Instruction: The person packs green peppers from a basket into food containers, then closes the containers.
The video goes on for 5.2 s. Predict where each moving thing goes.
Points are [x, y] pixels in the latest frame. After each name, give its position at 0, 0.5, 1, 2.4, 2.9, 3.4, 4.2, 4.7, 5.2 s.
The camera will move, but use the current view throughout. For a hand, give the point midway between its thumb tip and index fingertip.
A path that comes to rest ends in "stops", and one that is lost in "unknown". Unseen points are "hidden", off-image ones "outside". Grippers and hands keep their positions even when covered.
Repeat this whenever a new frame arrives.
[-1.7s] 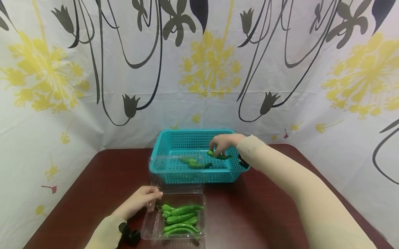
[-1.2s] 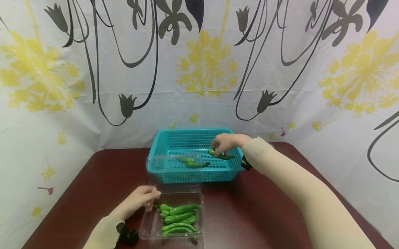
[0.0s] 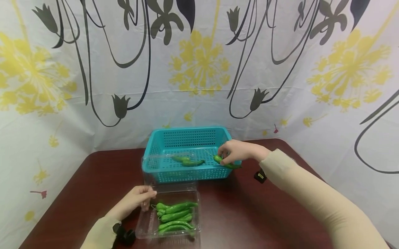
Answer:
green pepper: [227, 164] [228, 170] [218, 187] [174, 216] [174, 222] [174, 222] [175, 219] stops
right hand: [223, 162] [223, 170] [214, 187] [170, 215] [173, 223] [173, 223] [177, 220] [178, 219] [181, 191]

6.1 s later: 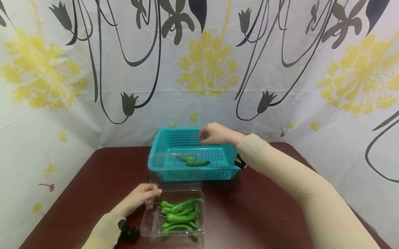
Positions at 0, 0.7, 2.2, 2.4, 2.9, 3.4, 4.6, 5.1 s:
green pepper: [198, 164] [198, 164] [198, 164] [198, 164] [196, 163] [196, 162] [206, 152] [211, 152]
right hand: [202, 143] [199, 154] [198, 157] [197, 158] [195, 161] [196, 161] [206, 153] [210, 152]

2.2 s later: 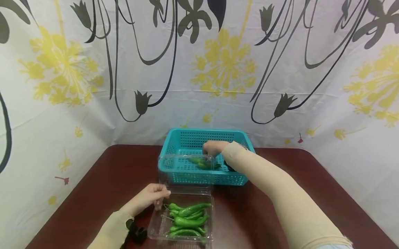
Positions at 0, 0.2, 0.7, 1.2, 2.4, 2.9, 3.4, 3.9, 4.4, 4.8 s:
green pepper: [208, 167] [208, 167] [208, 166] [208, 166] [218, 156] [224, 156] [226, 155] [229, 156] [233, 161] [233, 168]
right hand: [210, 160] [209, 161] [207, 164] [207, 164] [219, 157] [223, 156] [226, 155] [229, 155] [232, 161] [232, 168]

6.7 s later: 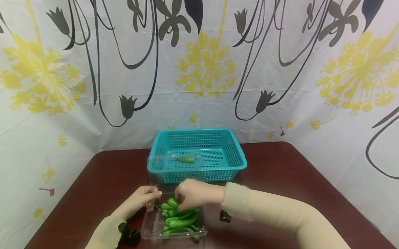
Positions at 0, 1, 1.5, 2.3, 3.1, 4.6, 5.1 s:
right hand: [183, 207] [183, 210] [185, 209] [195, 192] [205, 149] [191, 152] [188, 153]

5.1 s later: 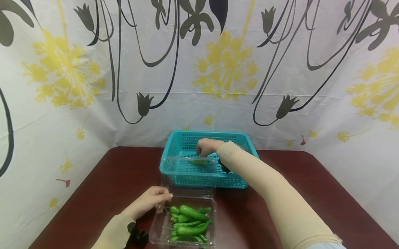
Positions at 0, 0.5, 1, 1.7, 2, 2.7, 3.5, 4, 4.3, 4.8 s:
green pepper: [198, 162] [198, 162] [199, 162] [201, 162] [204, 161] [213, 155] [217, 155] [221, 156] [225, 155] [228, 155]
right hand: [202, 156] [201, 157] [196, 161] [199, 162] [203, 161] [214, 154] [219, 154] [224, 156] [228, 156] [231, 156]

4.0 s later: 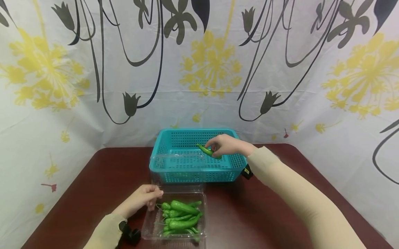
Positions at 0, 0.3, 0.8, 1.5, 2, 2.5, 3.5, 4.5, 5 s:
green pepper: [208, 151] [212, 151] [215, 150] [207, 155] [195, 165] [182, 185] [180, 224] [180, 230] [179, 231]
right hand: [212, 152] [216, 151] [219, 151] [212, 157] [200, 166] [189, 186] [188, 224] [188, 229] [190, 231]

